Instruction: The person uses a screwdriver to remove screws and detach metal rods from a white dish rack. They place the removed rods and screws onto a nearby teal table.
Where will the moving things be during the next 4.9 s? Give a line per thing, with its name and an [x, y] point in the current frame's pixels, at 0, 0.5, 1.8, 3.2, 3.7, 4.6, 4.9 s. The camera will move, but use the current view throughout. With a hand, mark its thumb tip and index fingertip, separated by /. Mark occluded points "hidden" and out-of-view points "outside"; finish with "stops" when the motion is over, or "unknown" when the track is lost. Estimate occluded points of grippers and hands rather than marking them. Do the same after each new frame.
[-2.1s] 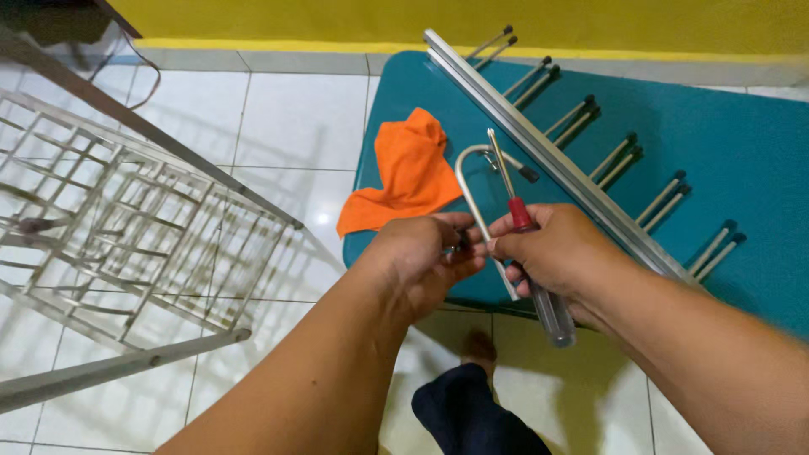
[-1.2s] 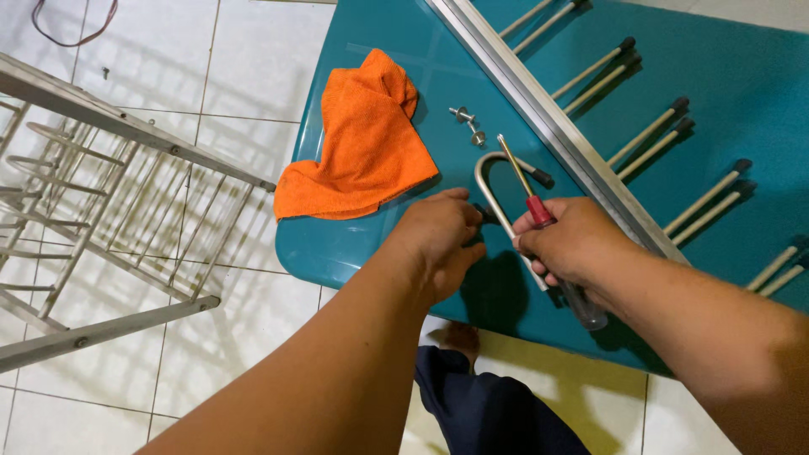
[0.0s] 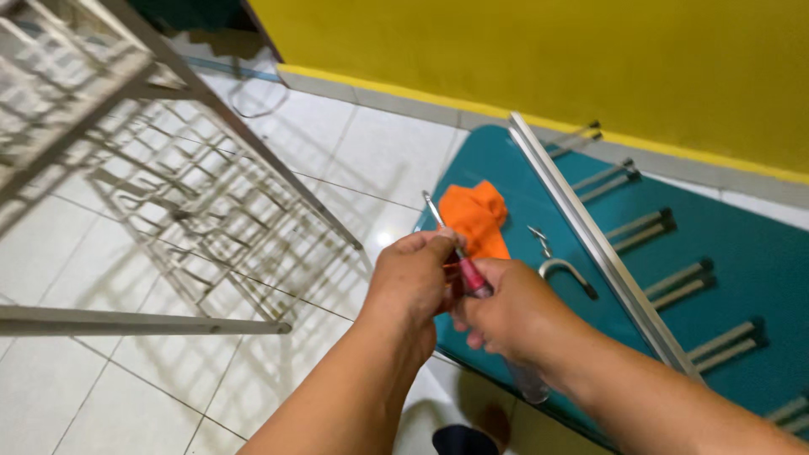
screwdriver with red and clear handle: [482, 289] [273, 246] [192, 225] [200, 224] [213, 216] [207, 205] [198, 205]
left hand: [449, 237]/[460, 246] [223, 190]/[237, 196] [96, 161]/[114, 156] [103, 162]/[125, 155] [111, 165]/[126, 158] [126, 160]/[139, 162] [150, 167]/[155, 168]
right hand: [453, 304]/[453, 299] [240, 236]/[252, 254] [158, 221]/[183, 237] [175, 227]/[193, 231] [203, 238]/[206, 200] [189, 215]/[226, 210] [178, 209]/[220, 210]

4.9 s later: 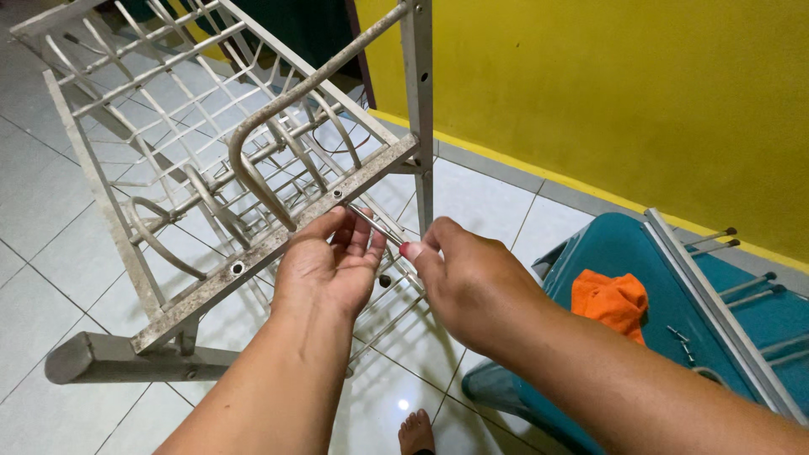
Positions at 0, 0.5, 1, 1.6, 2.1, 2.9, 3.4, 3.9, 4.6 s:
right hand: [407, 259]/[429, 263] [407, 267]/[426, 268] [404, 281]/[426, 261] [415, 280]/[419, 268] [413, 274]/[413, 258] [415, 291]/[413, 259] [410, 281]/[409, 277] [409, 280]/[419, 274] [416, 284]/[422, 276]

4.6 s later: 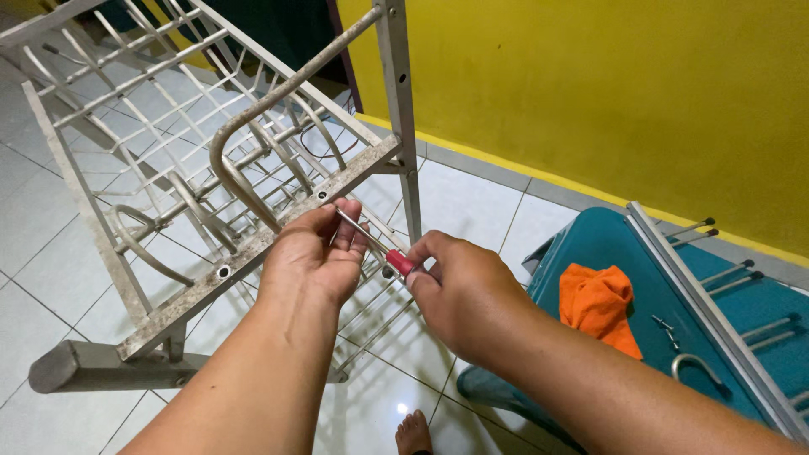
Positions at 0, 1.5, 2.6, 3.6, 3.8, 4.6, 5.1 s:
screwdriver with red and clear handle: [407, 268] [402, 276] [415, 274] [427, 282] [428, 283] stops
J-shaped metal rod with black cap: hidden hidden hidden [356, 242] [357, 240] [380, 249] [393, 253]
small silver screw: [338, 210] [344, 212] [354, 220] [367, 222] [368, 219] hidden hidden
left hand: [328, 208]/[332, 202] [334, 209]/[339, 202] [335, 220]/[344, 207] [350, 221]/[357, 206] [352, 222]/[356, 207] [362, 223]/[371, 217] [361, 228]/[368, 224]
right hand: [405, 279]/[411, 272] [390, 288]/[404, 274] [403, 282]/[408, 273] [397, 293]/[394, 287] [395, 289]/[395, 288] [401, 297]/[397, 295] [409, 308]/[400, 297]

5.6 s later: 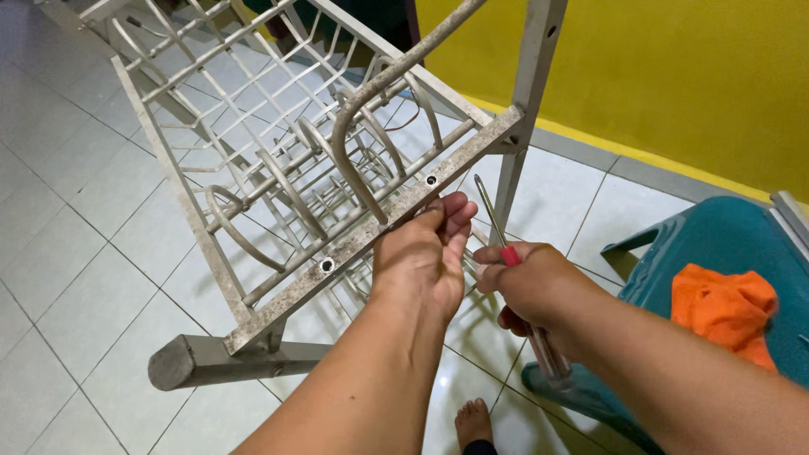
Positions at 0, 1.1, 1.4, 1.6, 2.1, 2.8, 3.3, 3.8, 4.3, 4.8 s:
screwdriver with red and clear handle: [514, 264] [500, 277] [515, 263] [516, 256] [528, 257] [540, 248] [541, 243] [546, 240] [528, 252] [508, 250]
J-shaped metal rod with black cap: [470, 259] [471, 262] [478, 258] [482, 257] [491, 254] [504, 251] [495, 250] [497, 249] [499, 272] hidden
left hand: [435, 207]/[444, 200] [434, 217]/[441, 231] [449, 192]/[455, 197] [448, 182]/[454, 182] [452, 186]/[448, 191] [460, 193]/[455, 204] [457, 204]/[458, 209] [464, 210]/[465, 214] [471, 211]/[463, 221] [444, 171]/[457, 197]
right hand: [481, 278]/[473, 263] [470, 288]/[469, 297] [477, 270]/[478, 271] [478, 265]/[480, 260] [489, 262]/[502, 280] [501, 267]/[517, 277] [503, 250]/[508, 268] [509, 244]/[505, 259] [498, 257]/[498, 253] [481, 224]/[455, 216]

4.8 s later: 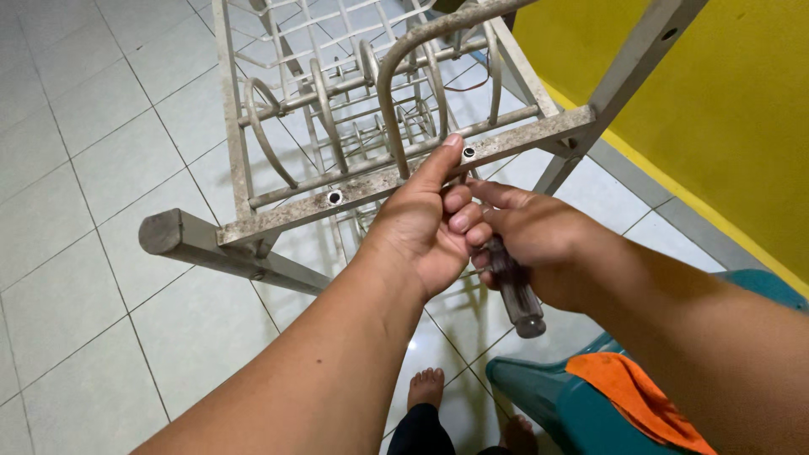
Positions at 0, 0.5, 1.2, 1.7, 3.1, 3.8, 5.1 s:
screwdriver with red and clear handle: [494, 240] [483, 208] [495, 197] [496, 197] [498, 238] [511, 241] [526, 242]
left hand: [455, 136]/[460, 168] [457, 145]/[455, 167] [458, 145]/[458, 164] [459, 148]/[459, 166] [457, 154]/[456, 173] [465, 159]/[464, 173] [470, 157]/[476, 172]
right hand: [476, 205]/[455, 190] [479, 169]/[455, 192] [485, 160]/[475, 179] [488, 165]/[473, 184] [470, 191]/[461, 195] [476, 197]/[462, 198] [476, 203]/[467, 214]

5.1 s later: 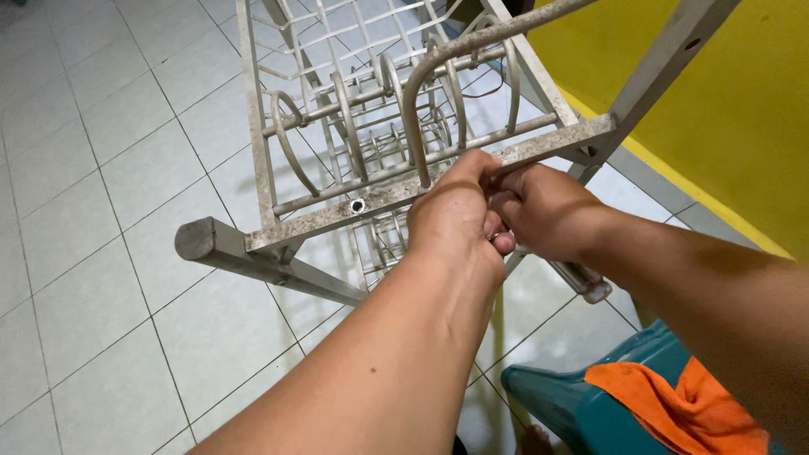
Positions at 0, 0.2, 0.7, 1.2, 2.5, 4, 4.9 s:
screwdriver with red and clear handle: [544, 243] [533, 249] [542, 246] [532, 246] [513, 245] [514, 240] [524, 237]
left hand: [489, 157]/[495, 172] [494, 158]/[500, 170] [464, 156]/[477, 181] [469, 153]/[483, 181] [470, 150]/[477, 180] [489, 187]/[488, 182] [519, 178]/[501, 198]
right hand: [494, 204]/[484, 215] [498, 203]/[484, 214] [490, 198]/[478, 199] [494, 190]/[486, 192] [480, 191]/[468, 195] [496, 204]/[477, 206] [507, 189]/[485, 206]

